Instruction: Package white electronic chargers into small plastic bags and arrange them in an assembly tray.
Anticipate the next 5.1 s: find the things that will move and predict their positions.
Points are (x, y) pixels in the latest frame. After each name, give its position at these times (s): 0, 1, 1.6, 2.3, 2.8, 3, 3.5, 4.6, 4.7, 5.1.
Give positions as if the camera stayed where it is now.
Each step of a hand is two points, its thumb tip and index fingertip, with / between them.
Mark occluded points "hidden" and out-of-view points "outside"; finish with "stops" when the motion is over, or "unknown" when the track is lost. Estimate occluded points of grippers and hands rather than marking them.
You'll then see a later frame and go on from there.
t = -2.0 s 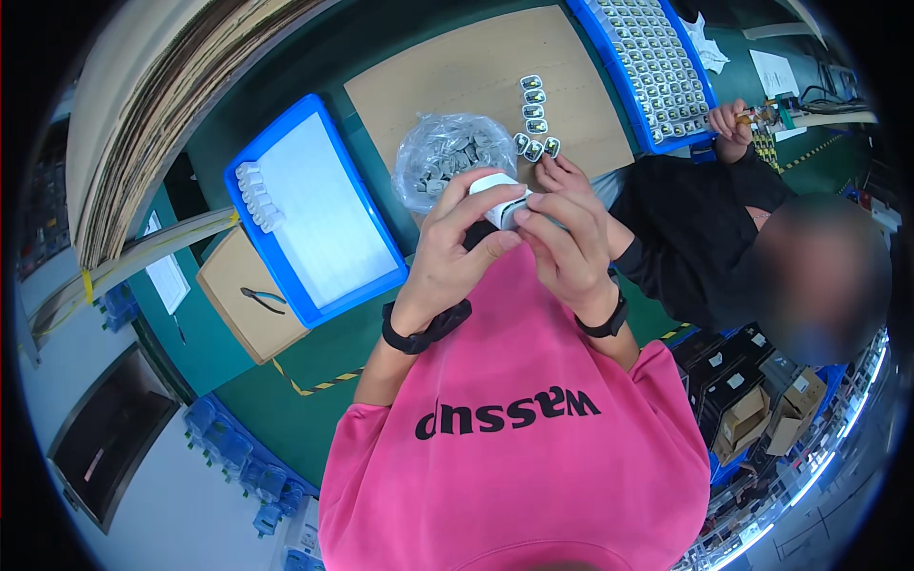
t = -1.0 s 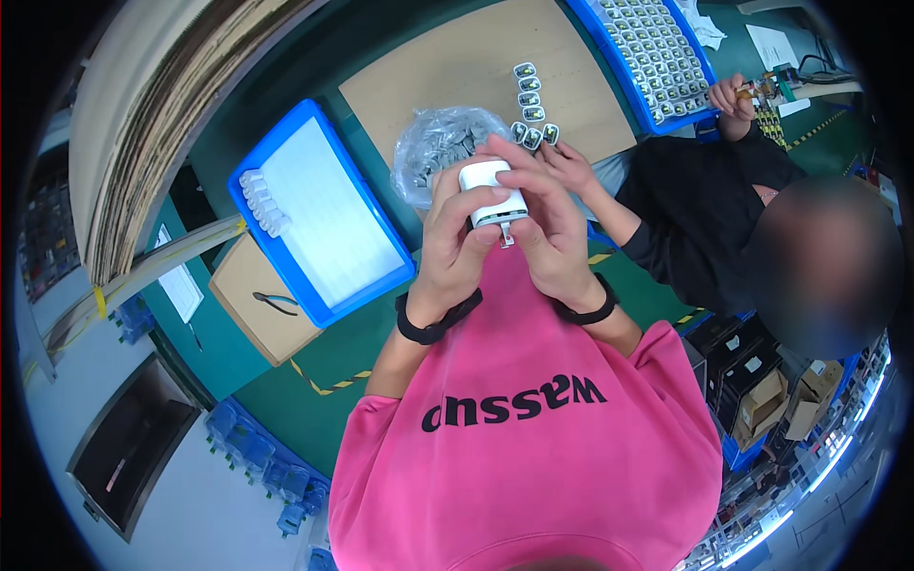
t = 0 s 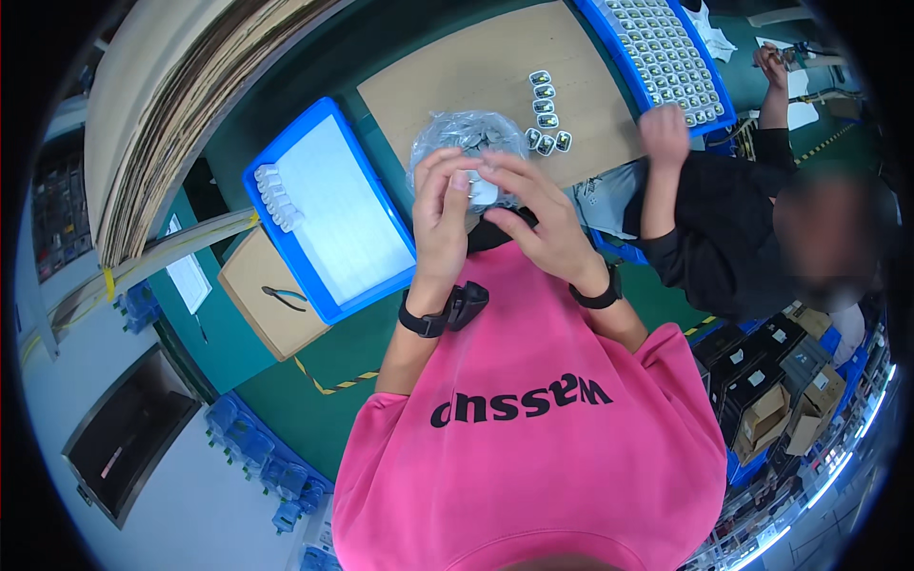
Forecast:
white charger with grey plug cap: (481, 187) (309, 237) (294, 225) (294, 236) stops
white charger housing: (563, 141) (563, 141) (563, 141) (563, 141) (563, 141) (563, 141) (563, 141) (559, 141) (568, 145) (522, 173)
grey plug cap with prongs: hidden hidden hidden hidden hidden hidden (509, 176) hidden hidden (550, 196)
left hand: (466, 178)/(478, 165) (333, 238)/(313, 224) (309, 239)/(300, 221) (325, 209)/(312, 201) (451, 184)/(456, 174) (450, 188)/(458, 175) (503, 186)/(504, 163) (492, 200)/(493, 179) (497, 203)/(498, 181) (526, 192)/(516, 154)
right hand: (495, 206)/(486, 168) (423, 240)/(384, 197) (506, 221)/(495, 194) (546, 191)/(543, 179) (465, 172)/(466, 171) (464, 173)/(463, 167) (526, 176)/(516, 171) (555, 158)/(565, 134) (560, 157)/(571, 137) (530, 195)/(532, 164)

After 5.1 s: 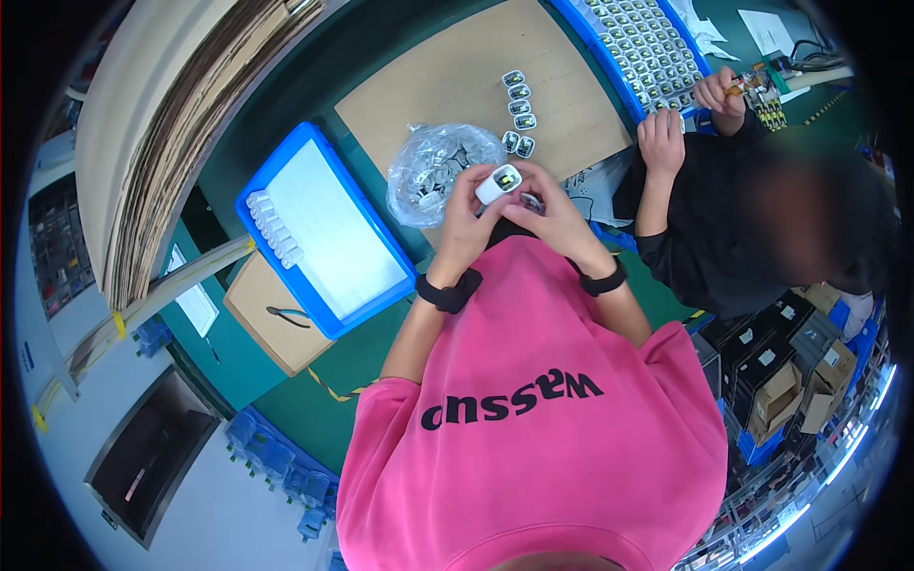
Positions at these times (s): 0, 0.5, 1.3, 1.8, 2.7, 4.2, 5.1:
white charger housing: (498, 184) (474, 204) (484, 209) (485, 205) (483, 203) (491, 203) (473, 212)
grey plug cap with prongs: (530, 203) (546, 204) (539, 207) (509, 205) (506, 204) (514, 210) (488, 230)
left hand: (506, 201)/(492, 164) (467, 213)/(476, 174) (497, 233)/(485, 178) (502, 232)/(491, 179) (498, 231)/(488, 186) (504, 230)/(496, 184) (476, 229)/(479, 192)
right hand: (509, 204)/(510, 172) (551, 214)/(543, 185) (547, 195)/(538, 194) (519, 208)/(515, 197) (511, 217)/(510, 205) (518, 215)/(518, 207) (493, 234)/(494, 206)

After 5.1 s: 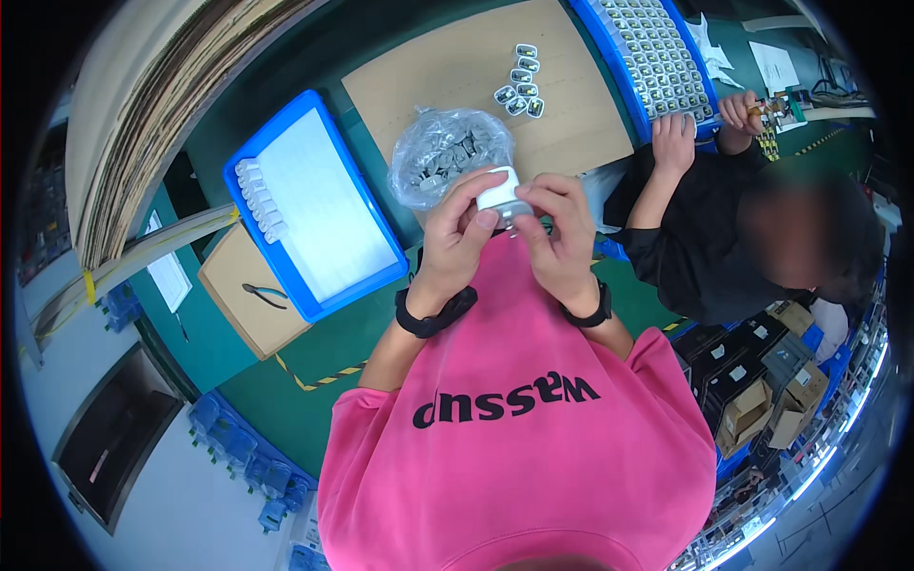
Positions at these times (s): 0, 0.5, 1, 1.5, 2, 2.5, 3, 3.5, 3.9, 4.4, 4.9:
white charger housing: (497, 191) (502, 191) (505, 196) (498, 197) (499, 194) (497, 179) (487, 193) (491, 196) (494, 189) (491, 174) (491, 173)
grey plug cap with prongs: (506, 213) (514, 214) (515, 217) (509, 216) (508, 211) (512, 189) (518, 196) (518, 195) (514, 190) (504, 181) (497, 198)
left hand: (493, 211)/(499, 175) (507, 223)/(500, 168) (510, 225)/(503, 172) (509, 226)/(501, 173) (506, 217)/(503, 168) (493, 195)/(483, 153) (497, 211)/(476, 173) (508, 216)/(494, 165) (507, 206)/(502, 163) (511, 197)/(503, 153) (492, 202)/(506, 170)
right hand: (511, 218)/(518, 189) (520, 222)/(526, 199) (522, 222)/(533, 205) (519, 218)/(529, 201) (517, 214)/(520, 195) (513, 209)/(514, 189) (522, 205)/(528, 192) (518, 198)/(524, 187) (515, 191)/(524, 180) (510, 189)/(517, 175) (505, 193)/(512, 161)

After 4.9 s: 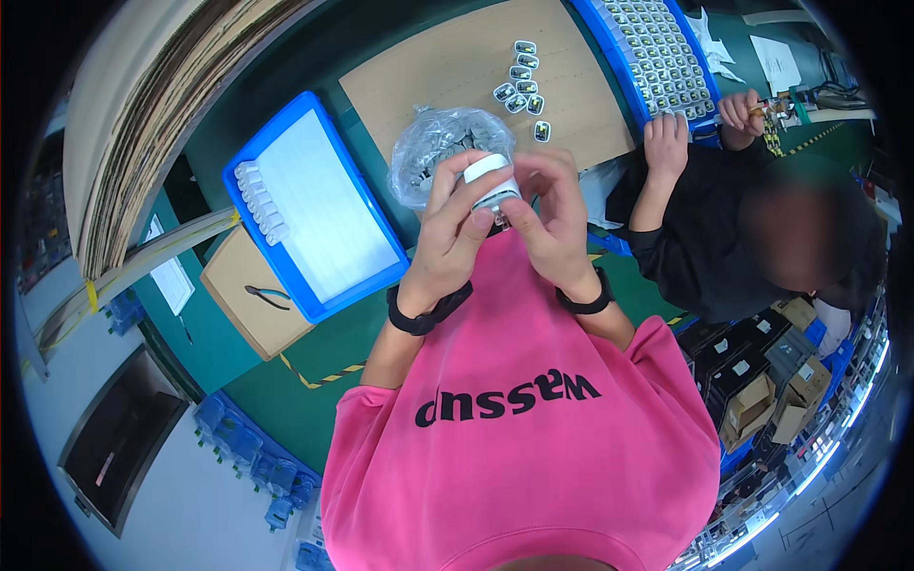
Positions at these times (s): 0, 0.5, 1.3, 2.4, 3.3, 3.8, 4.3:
white charger housing: (490, 180) (496, 175) (422, 206) (284, 243) stops
grey plug cap with prongs: (497, 201) (502, 201) (424, 181) hidden hidden hidden hidden
left hand: (492, 205)/(506, 172) (497, 213)/(501, 183) (430, 221)/(407, 177) (294, 251)/(292, 243) (419, 252)/(419, 245) (375, 206)/(379, 205) (457, 168)/(450, 137)
right hand: (505, 196)/(512, 163) (511, 206)/(498, 170) (445, 218)/(428, 165) (402, 240)/(382, 217) (436, 165)/(437, 160) (424, 140)/(426, 140) (445, 162)/(445, 154)

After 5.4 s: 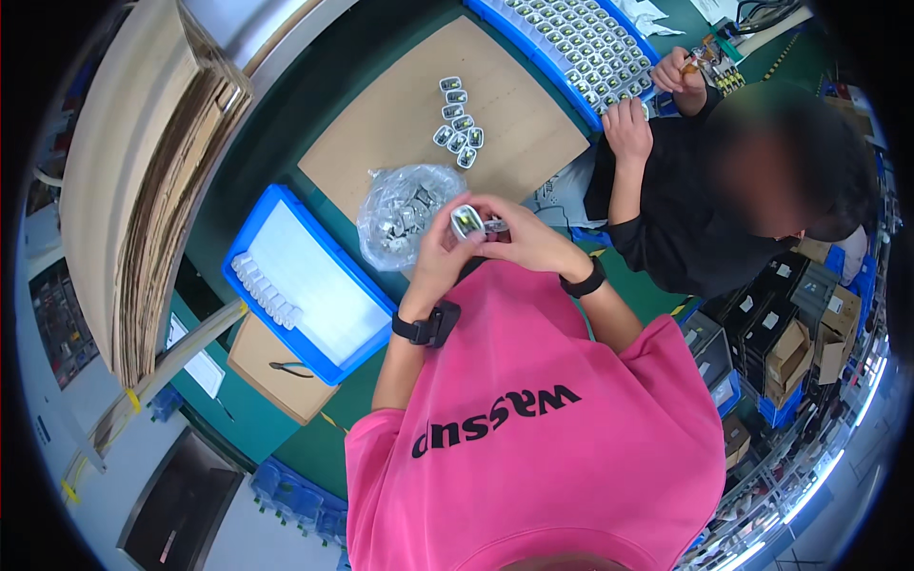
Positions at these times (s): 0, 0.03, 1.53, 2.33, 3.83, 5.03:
white charger housing: (466, 221) (461, 218) (454, 282) (450, 280) (452, 246) (437, 245)
grey plug cap with prongs: (494, 226) (493, 226) (468, 270) (467, 272) (469, 257) (439, 265)
left hand: (472, 230)/(457, 191) (475, 232)/(461, 191) (455, 285)/(465, 244) (449, 279)/(457, 246) (469, 277)/(443, 228) (427, 267)/(417, 225)
right hand: (483, 245)/(469, 203) (483, 249)/(468, 204) (480, 272)/(467, 264) (480, 273)/(468, 267) (473, 267)/(473, 264) (455, 266)/(450, 255)

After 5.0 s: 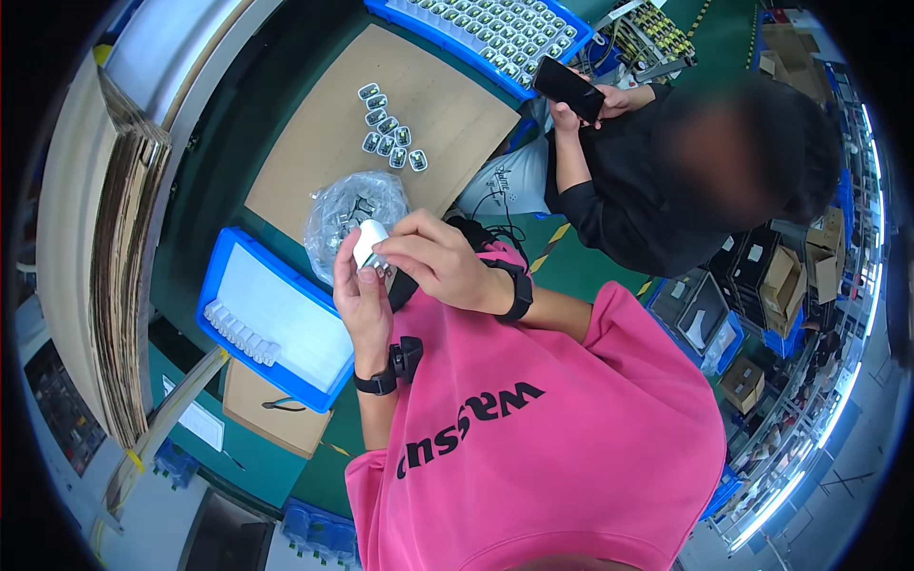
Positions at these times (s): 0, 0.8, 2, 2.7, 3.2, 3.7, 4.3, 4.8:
white charger housing: (370, 244) (386, 239) (313, 300) (296, 349) (282, 362) stops
grey plug cap with prongs: (377, 264) (404, 255) (306, 300) hidden hidden hidden hidden hidden
left hand: (365, 268)/(352, 231) (402, 265)/(379, 226) (296, 299)/(317, 273) (292, 343)/(292, 350) (347, 339)/(342, 327) (440, 329)/(431, 308) (463, 306)/(447, 275) (479, 292)/(469, 274)
right hand: (392, 261)/(382, 251) (408, 253)/(406, 238) (342, 294)/(307, 275) (381, 295)/(358, 281) (460, 272)/(447, 264) (484, 319)/(470, 315) (489, 291)/(476, 258) (504, 290)/(491, 256)

